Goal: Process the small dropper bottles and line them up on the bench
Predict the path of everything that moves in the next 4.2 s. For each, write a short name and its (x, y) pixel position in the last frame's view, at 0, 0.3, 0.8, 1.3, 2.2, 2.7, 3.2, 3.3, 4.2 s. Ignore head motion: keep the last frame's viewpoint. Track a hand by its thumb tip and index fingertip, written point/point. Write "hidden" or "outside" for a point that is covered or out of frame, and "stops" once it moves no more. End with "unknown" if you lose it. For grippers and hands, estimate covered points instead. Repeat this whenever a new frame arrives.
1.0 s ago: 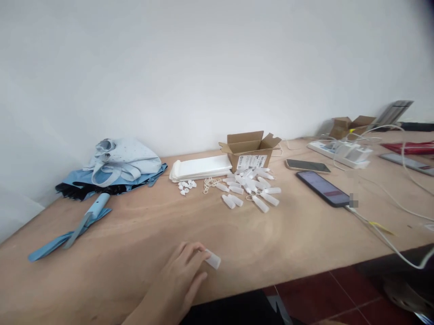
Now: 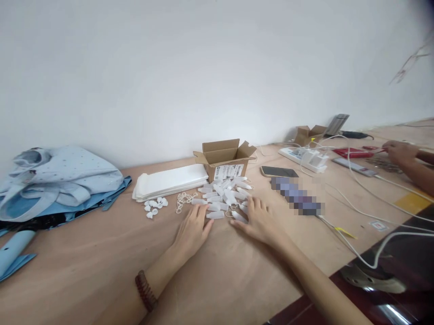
bunch of small dropper bottles: (241, 213) (241, 210) (234, 187) (228, 187) (193, 225) (190, 225) (191, 223) (197, 213) (199, 211)
left hand: (209, 219)/(211, 208) (208, 220)/(211, 206) (208, 219)/(211, 207) (196, 221)/(204, 208) (182, 235)/(187, 232) (176, 237)/(182, 231) (177, 229)/(178, 235) (180, 229)/(181, 220) (192, 241)/(199, 229)
right hand: (236, 218)/(246, 199) (251, 215)/(247, 210) (237, 192)/(237, 191) (223, 194)/(225, 189) (189, 238)/(185, 228) (189, 237)/(187, 230) (190, 236)/(189, 227) (188, 229)/(190, 220) (192, 216)/(190, 211)

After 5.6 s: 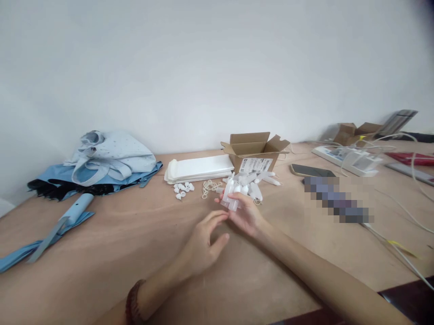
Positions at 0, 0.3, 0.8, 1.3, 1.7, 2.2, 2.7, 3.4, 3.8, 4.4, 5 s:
bunch of small dropper bottles: (232, 194) (232, 195) (226, 206) (224, 206) (219, 207) (219, 210) (219, 212) (218, 212) (220, 211) (217, 210) (215, 209)
left hand: (226, 230)/(232, 215) (217, 221)/(222, 210) (216, 229)/(220, 226) unknown
right hand: (228, 195)/(226, 193) (228, 201)/(224, 195) (222, 214)/(218, 209) (216, 214)/(215, 211) (214, 215)/(214, 206) (217, 224)/(215, 212) (215, 226)/(212, 202) (219, 218)/(217, 212) (217, 218)/(217, 212) (216, 211)/(214, 211) (216, 210)/(210, 205)

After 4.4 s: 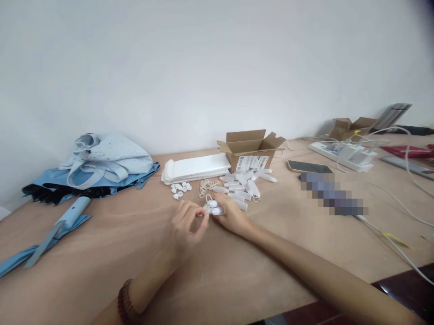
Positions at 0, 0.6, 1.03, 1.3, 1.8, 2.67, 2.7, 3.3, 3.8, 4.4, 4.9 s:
left hand: (205, 214)/(206, 218) (199, 210)/(200, 216) (204, 210)/(203, 218) (201, 209)/(199, 220) (200, 208)/(202, 212) (195, 206)/(199, 207) (197, 208)/(201, 207) (207, 219)/(208, 218) (207, 220)/(205, 221) (206, 216)/(200, 230) (204, 214)/(202, 225)
right hand: (213, 210)/(212, 210) (214, 209)/(208, 204) (213, 212)/(208, 208) (213, 213)/(207, 209) (216, 214)/(209, 209) (215, 216)/(212, 202) (215, 217)/(212, 203) (211, 224)/(209, 210) (212, 226)/(212, 213) (212, 226)/(212, 215) (216, 219)/(212, 211)

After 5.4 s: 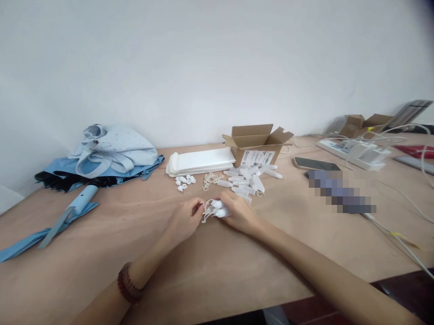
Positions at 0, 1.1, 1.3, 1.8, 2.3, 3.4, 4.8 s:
handful of white bottle caps: hidden (188, 196) (192, 205) hidden hidden hidden (186, 203)
left hand: (207, 205)/(207, 212) (192, 193)/(192, 196) (200, 200)/(198, 200) (214, 212)/(211, 209) (210, 209)/(209, 206) (210, 202)/(203, 215) (191, 194)/(195, 198)
right hand: (218, 211)/(214, 203) (215, 218)/(212, 204) (215, 221)/(208, 207) (219, 222)/(210, 210) (219, 217)/(213, 205) (222, 216)/(214, 206) (220, 210)/(215, 201)

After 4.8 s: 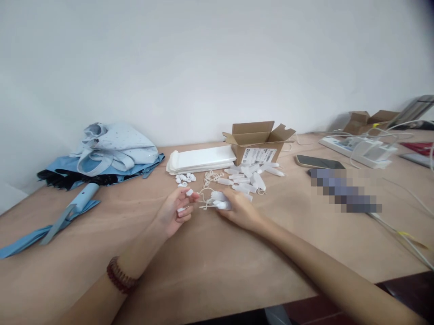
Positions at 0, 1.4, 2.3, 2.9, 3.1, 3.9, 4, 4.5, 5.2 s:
left hand: (192, 191)/(195, 195) (207, 206)/(209, 203) (207, 199)/(203, 215) (192, 192)/(194, 199) (181, 187)/(186, 192) (213, 214)/(212, 210) (213, 213)/(212, 209) (210, 215)/(217, 210) (211, 216)/(218, 212)
right hand: (220, 207)/(216, 198) (219, 211)/(215, 205) (218, 209)/(217, 206) (221, 206)/(221, 203) (221, 204)/(222, 201) (223, 209)/(221, 202) (225, 207)/(222, 201) (226, 208)/(223, 202) (226, 210)/(225, 204)

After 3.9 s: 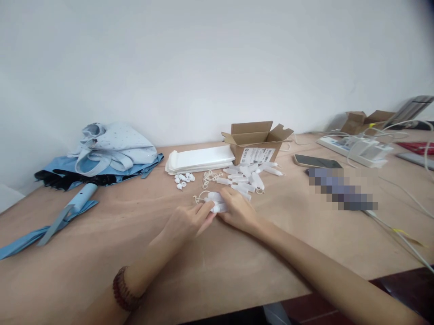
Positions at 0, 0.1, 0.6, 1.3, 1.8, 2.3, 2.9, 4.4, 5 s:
handful of white bottle caps: hidden hidden hidden hidden hidden hidden (206, 219) (197, 209) hidden
left hand: (212, 214)/(211, 210) (212, 213)/(211, 209) (209, 215)/(216, 210) (210, 215)/(217, 212) (217, 211)/(212, 228) (216, 204)/(214, 224) (215, 206)/(213, 222) (214, 206)/(209, 214) (215, 207)/(205, 218)

